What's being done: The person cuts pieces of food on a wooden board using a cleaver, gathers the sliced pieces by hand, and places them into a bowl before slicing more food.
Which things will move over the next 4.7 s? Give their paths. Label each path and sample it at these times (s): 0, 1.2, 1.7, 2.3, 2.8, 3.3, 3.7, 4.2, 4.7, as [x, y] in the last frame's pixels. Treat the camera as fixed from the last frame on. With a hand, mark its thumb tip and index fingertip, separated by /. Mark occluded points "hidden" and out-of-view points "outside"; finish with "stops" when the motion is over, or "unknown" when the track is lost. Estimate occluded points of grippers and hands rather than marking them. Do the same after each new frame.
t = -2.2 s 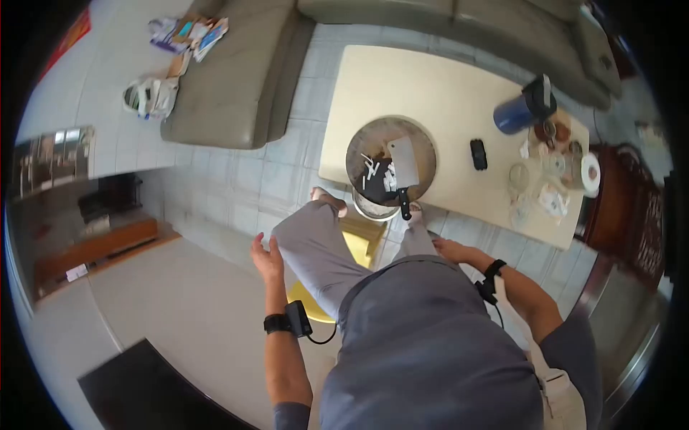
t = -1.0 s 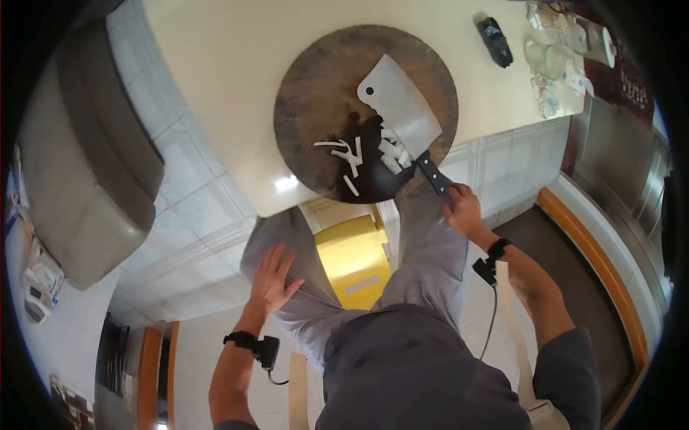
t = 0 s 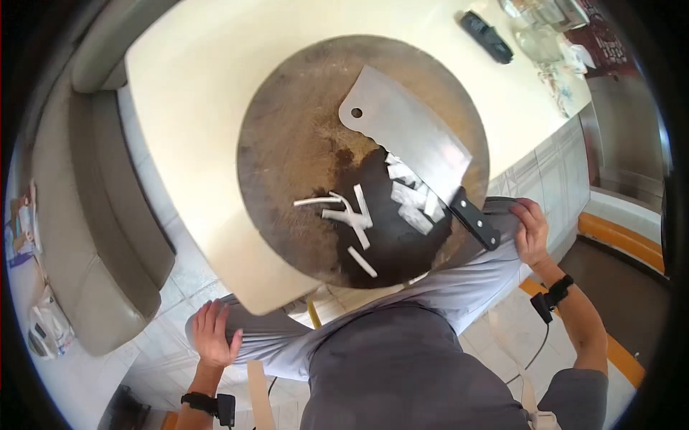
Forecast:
steel cleaver with black handle: [418, 150] [450, 139] [446, 244] [460, 262] [470, 246] [477, 215] [465, 241] [460, 238] [450, 230]
pile of white vegetable slices: [413, 197] [413, 197] [413, 197] [413, 197] [435, 182] [441, 145] stops
straight white vegetable strip: [362, 203] [362, 203] [362, 203] [362, 203] [362, 203] [363, 197] [364, 191] [415, 218] [418, 219]
straight white vegetable strip: [343, 217] [343, 217] [343, 217] [343, 217] hidden hidden hidden hidden [390, 224]
left hand: [242, 336]/[226, 311] [348, 321]/[338, 314] [371, 285]/[373, 275] [370, 280]/[375, 266] [376, 231]/[373, 199] [368, 216]/[368, 201] [356, 184]/[355, 163] [397, 220]/[418, 199] [395, 210]/[397, 191]
right hand: [521, 226]/[515, 211] [488, 236]/[493, 208] [498, 326]/[495, 293] [506, 328]/[508, 306] [512, 322]/[519, 296] [519, 292]/[528, 260] [509, 316]/[511, 290] [501, 313]/[507, 288] [490, 310]/[498, 281]

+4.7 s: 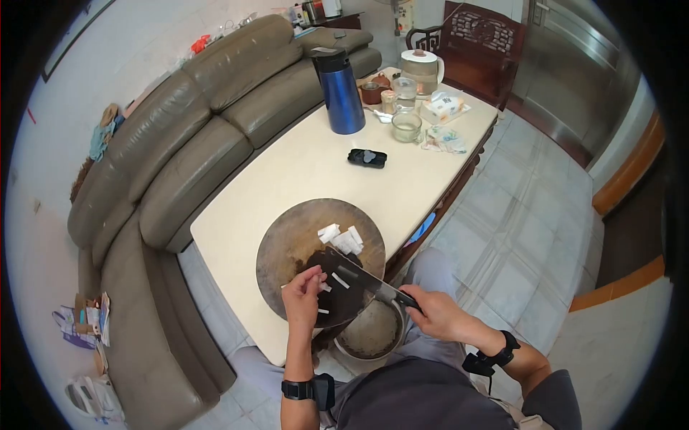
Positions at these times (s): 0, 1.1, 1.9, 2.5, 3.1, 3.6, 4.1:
left hand: [317, 275]/[319, 268] [329, 281]/[326, 267] [316, 279]/[314, 263] [332, 282]/[331, 274] [323, 293]/[321, 286] [318, 318]/[315, 308] [301, 306]/[305, 297]

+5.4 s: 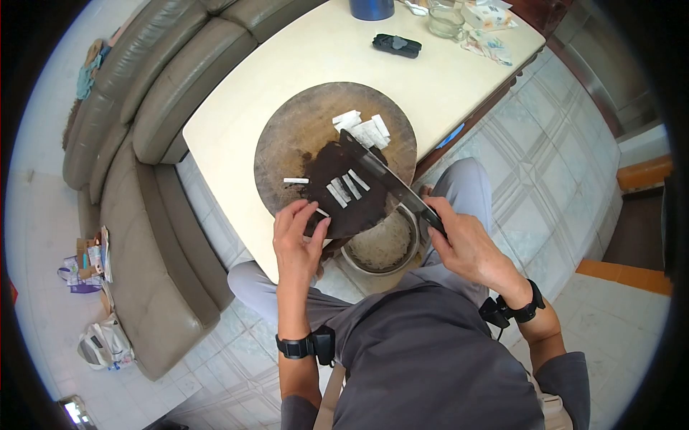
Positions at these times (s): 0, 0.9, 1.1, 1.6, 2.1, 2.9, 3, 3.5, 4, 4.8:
steel cleaver with black handle: hidden [388, 180] [388, 178] [389, 187] [380, 203] [367, 176] [367, 178] [369, 176] [364, 156] [365, 172]
straight white vegetable strip: [322, 212] [327, 195] [317, 199] hidden hidden hidden hidden hidden hidden hidden
left hand: [325, 222]/[315, 204] [328, 213]/[325, 206] [329, 210]/[325, 202] [359, 198]/[360, 185] [357, 199]/[359, 185] [358, 197]/[359, 185] [358, 197]/[360, 185] [358, 199]/[359, 184] [358, 199]/[357, 185] [352, 196]/[349, 185]

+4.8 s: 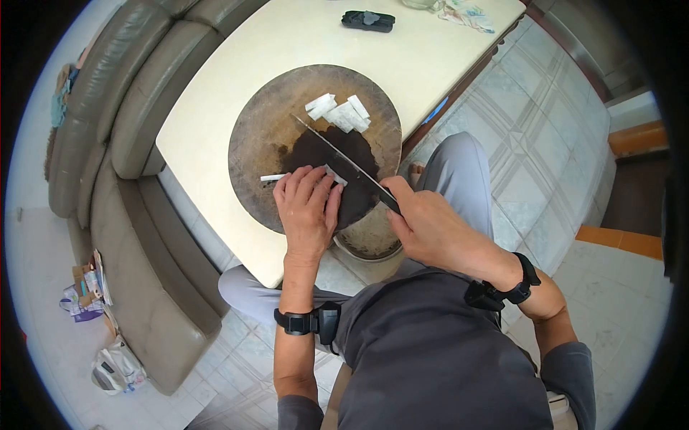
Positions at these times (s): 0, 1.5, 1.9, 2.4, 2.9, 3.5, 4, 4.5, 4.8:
steel cleaver with black handle: [344, 160] [340, 179] [321, 169] [333, 172] [322, 163] [331, 169] [333, 161] [328, 185] [307, 178]
left hand: [335, 188]/[330, 176] [336, 193]/[335, 185] [336, 194]/[334, 184] [337, 193]/[336, 184] [336, 193]/[335, 185] [325, 202]/[312, 182] [328, 198]/[319, 181] [327, 197]/[317, 183] [325, 201]/[314, 184]
right hand: [392, 215]/[393, 191] [394, 236]/[393, 213] [376, 222]/[373, 202] [387, 232]/[389, 212] [370, 220]/[371, 199] [378, 226]/[382, 205] [383, 219]/[382, 192] [378, 243]/[374, 214] [362, 238]/[359, 215]

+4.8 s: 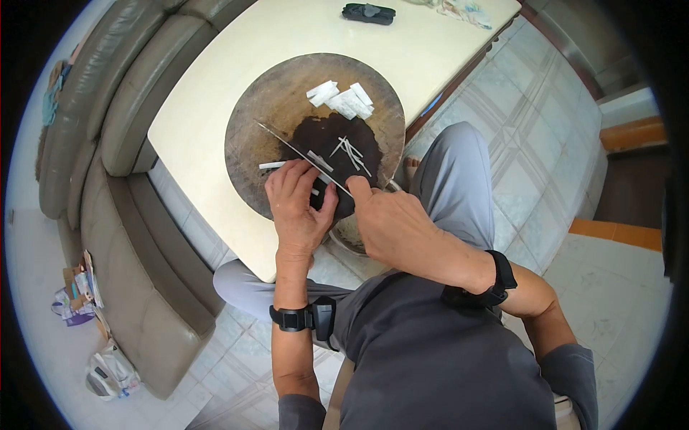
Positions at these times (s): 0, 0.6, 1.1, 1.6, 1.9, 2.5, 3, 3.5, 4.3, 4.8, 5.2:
steel cleaver with black handle: [311, 162] [331, 168] [325, 156] [329, 166] [333, 169] [312, 149] [333, 159] [337, 176] [324, 164] [327, 173] [315, 162]
right hand: [369, 224]/[366, 200] [393, 231]/[390, 207] [376, 212]/[376, 193] [385, 223]/[386, 200] [392, 224]/[391, 200] [360, 198]/[358, 174] [385, 212]/[388, 192] [392, 229]/[390, 205] [377, 217]/[375, 193] [386, 231]/[389, 212] [366, 219]/[368, 199]

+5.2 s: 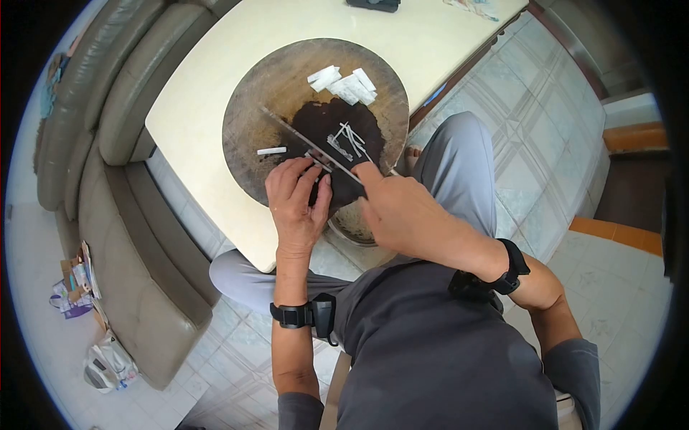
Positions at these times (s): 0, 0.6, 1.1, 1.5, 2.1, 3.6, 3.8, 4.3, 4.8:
steel cleaver with black handle: [315, 147] [330, 162] [314, 158] [325, 146] [340, 144] [332, 142] [329, 145] [326, 159] [327, 152]
right hand: [368, 207]/[370, 186] [385, 221]/[390, 199] [370, 214]/[366, 187] [375, 200]/[374, 175] [387, 205]/[388, 180] [376, 195]/[375, 170] [382, 202]/[390, 186] [375, 213]/[371, 184] [381, 209]/[381, 191]

